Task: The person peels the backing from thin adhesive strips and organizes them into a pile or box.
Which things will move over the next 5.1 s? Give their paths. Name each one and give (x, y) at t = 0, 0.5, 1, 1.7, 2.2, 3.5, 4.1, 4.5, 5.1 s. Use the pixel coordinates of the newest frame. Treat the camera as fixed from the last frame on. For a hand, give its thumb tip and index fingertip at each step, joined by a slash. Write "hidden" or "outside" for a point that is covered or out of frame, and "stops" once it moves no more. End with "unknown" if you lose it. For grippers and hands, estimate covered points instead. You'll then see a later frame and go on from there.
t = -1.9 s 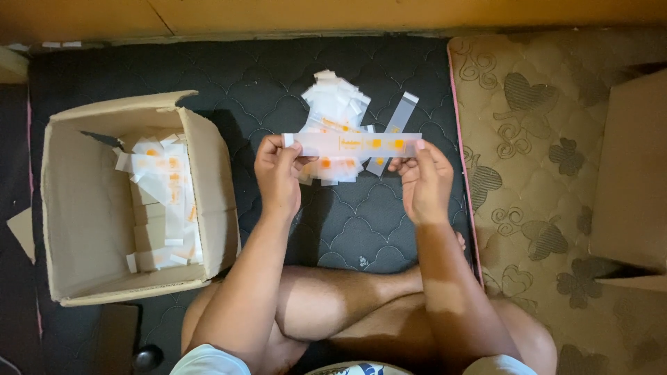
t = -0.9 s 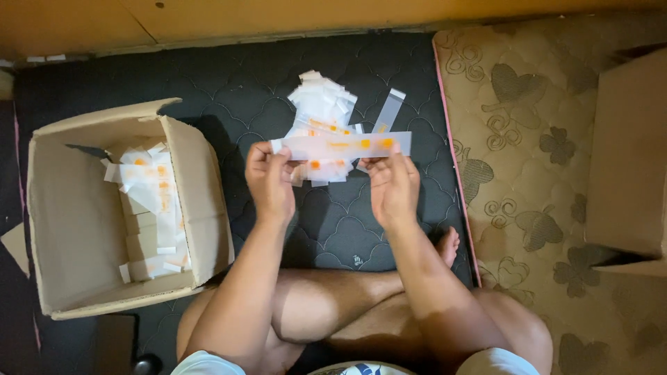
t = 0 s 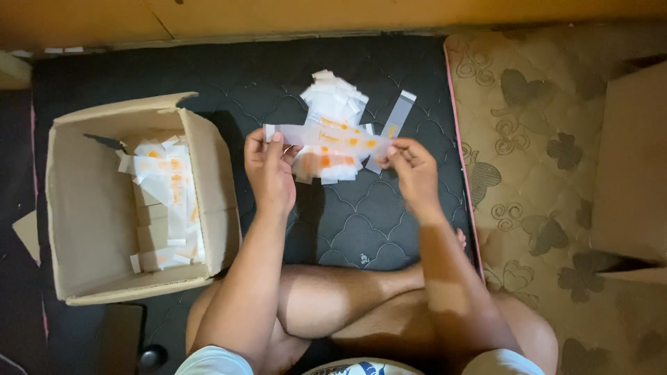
translucent strip with orange print: (329, 139) (305, 144) (314, 139) (307, 138) hidden hidden hidden hidden hidden
translucent strip with orange print: hidden hidden hidden hidden hidden (121, 179) (341, 157) (346, 152) (342, 149)
translucent strip with orange print: (341, 125) (334, 125) (354, 107) (340, 124) (345, 130) stops
left hand: (277, 134)/(272, 131) (293, 138)/(287, 126) (315, 106)/(308, 102) (310, 98)/(308, 94) (182, 213)/(185, 197) (109, 203)/(103, 189) (294, 167)/(289, 152) (299, 154)/(299, 153) (296, 149)/(298, 148)
right hand: (390, 151)/(388, 141) (351, 139)/(348, 118) (361, 123)/(363, 103) (365, 134)/(353, 126) (241, 140)/(230, 132) (139, 166)/(153, 157) (384, 161)/(387, 151) (391, 154)/(389, 150) (393, 149)/(388, 148)

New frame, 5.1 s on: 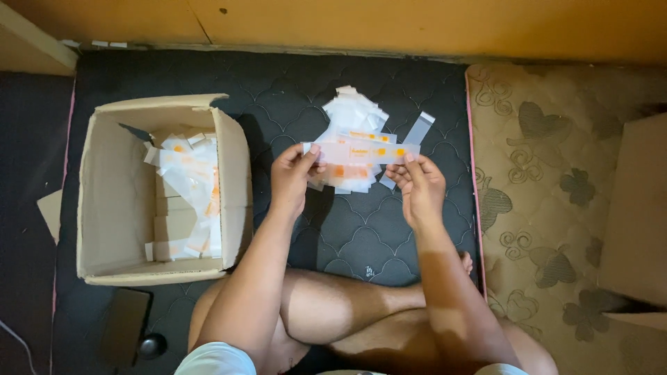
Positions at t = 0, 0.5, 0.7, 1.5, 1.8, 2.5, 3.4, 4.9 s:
translucent strip with orange print: (361, 152) (361, 152) (363, 151) (385, 167) (363, 157) (372, 168) (355, 183) (360, 183)
left hand: (316, 148)/(317, 148) (315, 148)/(316, 146) (316, 149)/(317, 146) (334, 157)/(334, 155) (315, 149)/(313, 146) (345, 163)/(346, 154) (348, 163)/(349, 168) (351, 166)/(353, 169)
right hand: (410, 157)/(405, 156) (411, 155)/(406, 153) (417, 154)/(410, 151) (388, 162)/(385, 158) (415, 155)/(406, 150) (382, 162)/(376, 172) (366, 174)/(355, 175) (366, 178)/(362, 180)

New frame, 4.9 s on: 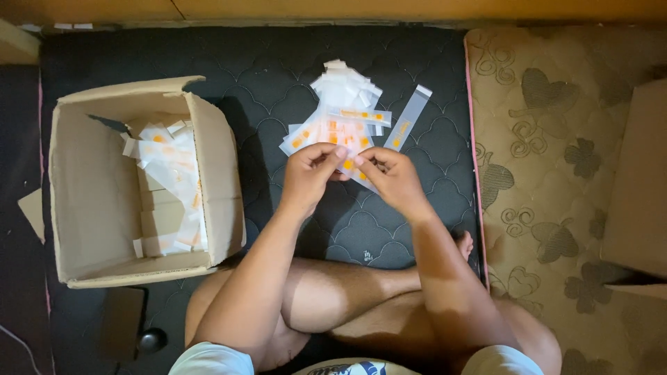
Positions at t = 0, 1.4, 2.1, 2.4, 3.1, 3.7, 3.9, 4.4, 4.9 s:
translucent strip with orange print: (352, 167) (352, 143) (356, 129) (362, 127) (388, 146) (374, 140) (376, 139) (376, 140) (405, 146)
left hand: (342, 149)/(344, 152) (288, 134)/(291, 135) (300, 133)/(301, 126) (300, 135)/(300, 128) (329, 148)/(327, 143) (303, 139)/(300, 132) (303, 137)/(300, 131) (303, 140)/(301, 132) (332, 174)/(338, 164)
right hand: (358, 162)/(355, 164) (404, 136)/(409, 133) (420, 127)/(420, 124) (415, 128)/(424, 116) (369, 151)/(377, 131) (410, 132)/(398, 125) (419, 130)/(402, 120) (420, 130)/(402, 121) (435, 127)/(421, 118)

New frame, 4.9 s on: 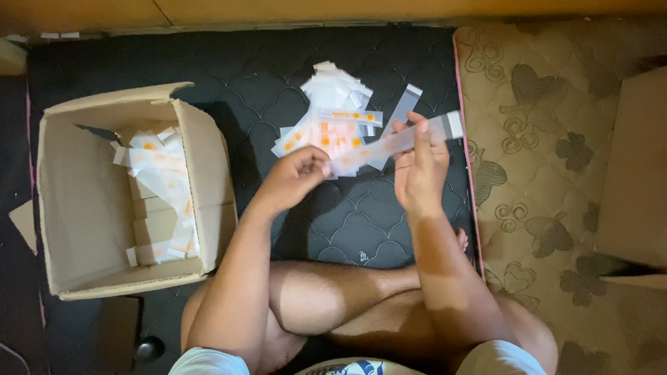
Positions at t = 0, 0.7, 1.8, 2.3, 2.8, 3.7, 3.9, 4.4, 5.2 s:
translucent strip with orange print: (396, 144) (344, 160) (331, 132) (345, 135) (374, 149) (341, 136) (345, 134) (341, 133) (336, 134)
left hand: (324, 173)/(330, 163) (333, 122)/(333, 120) (308, 82)/(313, 80) (296, 137)/(286, 120) (319, 149)/(316, 141) (276, 133)/(280, 125) (281, 131)/(282, 127) (282, 137)/(278, 129) (274, 135)/(273, 130)
right hand: (425, 123)/(411, 115) (332, 170)/(333, 165) (331, 188)/(331, 186) (387, 140)/(386, 137) (369, 138)/(371, 134) (403, 126)/(402, 128) (411, 126)/(408, 127) (399, 135)/(402, 127) (400, 131)/(405, 126)

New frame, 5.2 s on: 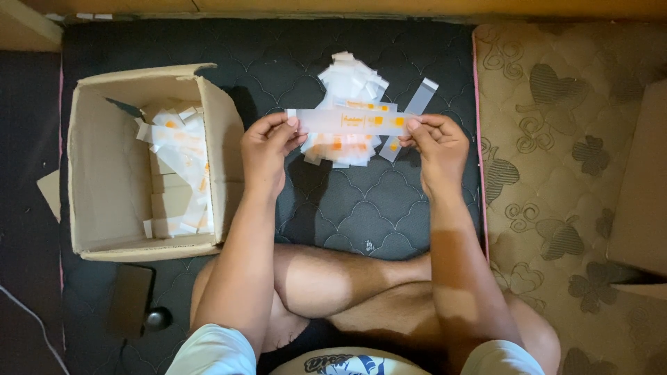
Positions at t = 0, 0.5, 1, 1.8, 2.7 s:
translucent strip with orange print: (351, 122) (347, 121) (352, 116) (358, 145) (345, 121)
left hand: (292, 120)/(291, 115) (288, 116)/(287, 110) (318, 121)/(319, 110) (353, 78)/(350, 58) (344, 82)/(342, 73)
right hand: (414, 122)/(419, 118) (407, 126)/(412, 121) (397, 130)/(398, 123) (412, 172)/(354, 185) (371, 122)/(367, 105)

